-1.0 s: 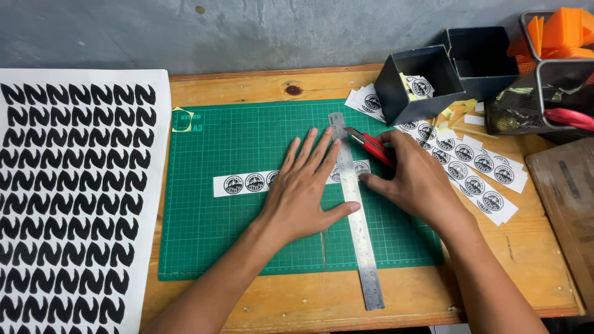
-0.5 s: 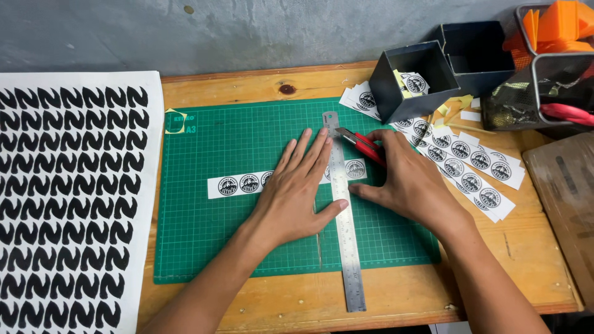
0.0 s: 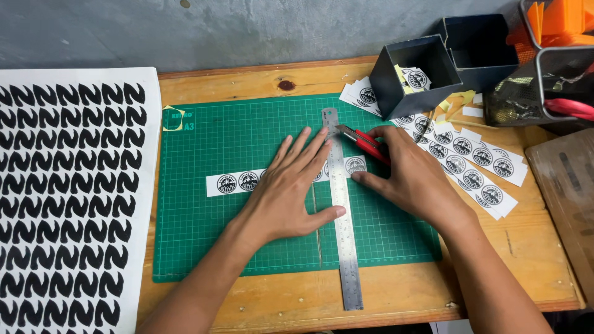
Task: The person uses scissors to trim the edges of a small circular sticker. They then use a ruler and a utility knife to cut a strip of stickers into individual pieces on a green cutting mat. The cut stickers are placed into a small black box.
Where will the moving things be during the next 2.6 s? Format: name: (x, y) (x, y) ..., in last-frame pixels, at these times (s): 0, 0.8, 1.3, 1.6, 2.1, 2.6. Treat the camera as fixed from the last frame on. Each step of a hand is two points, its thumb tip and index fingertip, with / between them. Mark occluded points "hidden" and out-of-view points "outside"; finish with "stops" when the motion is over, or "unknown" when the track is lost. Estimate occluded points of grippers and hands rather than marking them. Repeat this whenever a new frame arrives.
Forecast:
right hand: (356, 178)/(372, 139) (362, 161)/(375, 151) (361, 162)/(375, 150) (371, 161)/(375, 154) (373, 164)/(378, 161) (373, 162)/(377, 159)

